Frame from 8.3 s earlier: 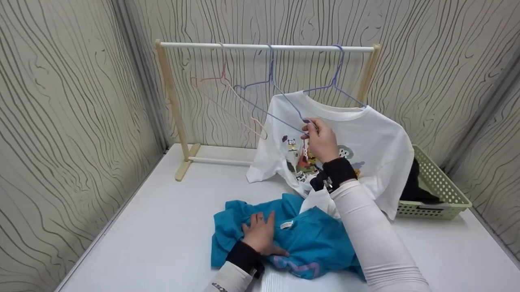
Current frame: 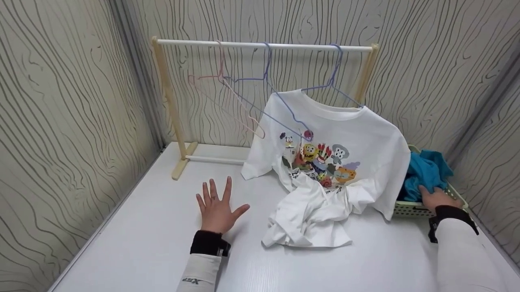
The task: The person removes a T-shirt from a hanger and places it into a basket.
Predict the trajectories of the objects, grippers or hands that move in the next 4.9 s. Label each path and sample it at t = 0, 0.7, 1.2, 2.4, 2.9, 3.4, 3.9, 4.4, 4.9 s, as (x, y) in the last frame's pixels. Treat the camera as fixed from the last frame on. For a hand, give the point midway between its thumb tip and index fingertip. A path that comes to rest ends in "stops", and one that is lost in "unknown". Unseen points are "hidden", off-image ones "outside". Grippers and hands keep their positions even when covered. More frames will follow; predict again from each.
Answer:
white cartoon-print T-shirt: (327, 165) (327, 165) (327, 165) (318, 159) (323, 171) (325, 185) (335, 204) (340, 209) (313, 211)
blue wire hanger: (331, 93) (331, 93) (331, 93) (331, 86) (335, 105) (338, 132) (336, 159) (336, 161) (296, 174)

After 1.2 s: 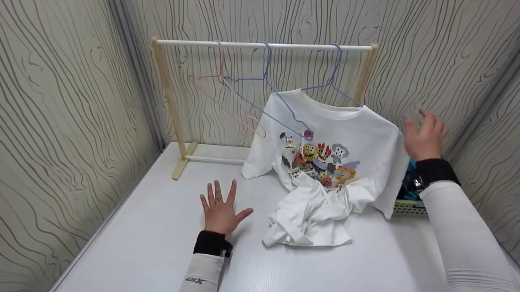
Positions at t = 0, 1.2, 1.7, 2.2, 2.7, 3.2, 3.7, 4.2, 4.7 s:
white cartoon-print T-shirt: (327, 165) (318, 158) (323, 171) (325, 184) (335, 203) (340, 208) (314, 210) (298, 226) (289, 228)
blue wire hanger: (330, 92) (330, 85) (335, 104) (338, 131) (336, 158) (336, 160) (296, 173) (299, 178) (311, 190)
right hand: (422, 121) (366, 132) (371, 157) (378, 184) (390, 204) (395, 211) (367, 217) (361, 212) (335, 195)

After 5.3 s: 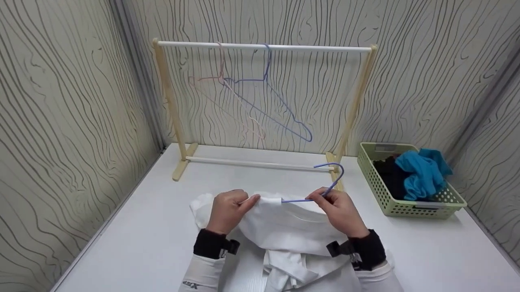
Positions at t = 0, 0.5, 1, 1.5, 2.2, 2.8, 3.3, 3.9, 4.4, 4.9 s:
blue wire hanger: (316, 201) (324, 200) (338, 195) (342, 178) (375, 165) (433, 181) (443, 176) (365, 194) (322, 216) (312, 216)
left hand: (255, 210) (246, 203) (238, 199) (238, 199) (244, 202) (243, 205) (240, 210) (244, 204) (270, 198) (272, 219)
right hand: (315, 204) (327, 202) (346, 198) (367, 189) (403, 184) (461, 189) (469, 189) (383, 187) (329, 205) (320, 206)

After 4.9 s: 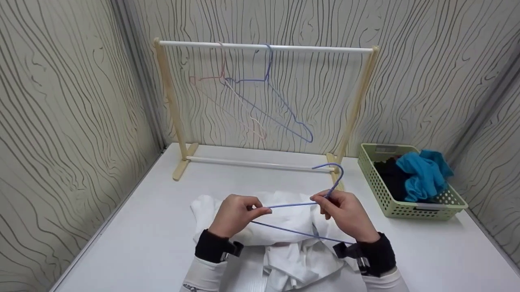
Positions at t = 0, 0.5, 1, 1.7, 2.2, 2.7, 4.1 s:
white cartoon-print T-shirt: (288, 234) (288, 234) (288, 234) (291, 229) (292, 229) (292, 227) (283, 221)
blue wire hanger: (313, 217) (294, 195) (299, 186) (342, 139) (371, 120) (339, 98) (316, 101)
left hand: (273, 219) (250, 208) (248, 188) (302, 230) (302, 244) (297, 237) (283, 229)
right hand: (321, 207) (353, 207) (371, 203) (403, 189) (412, 176) (382, 132) (335, 184)

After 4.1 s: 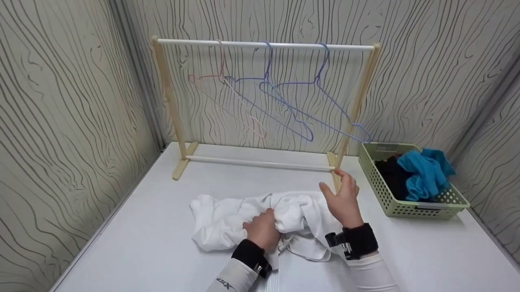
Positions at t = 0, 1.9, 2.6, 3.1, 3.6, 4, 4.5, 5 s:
white cartoon-print T-shirt: (284, 221) (296, 203) (309, 197) (309, 197) (317, 194) (369, 174) (436, 147) (425, 147)
left hand: (283, 228) (291, 202) (276, 198) (246, 190) unknown

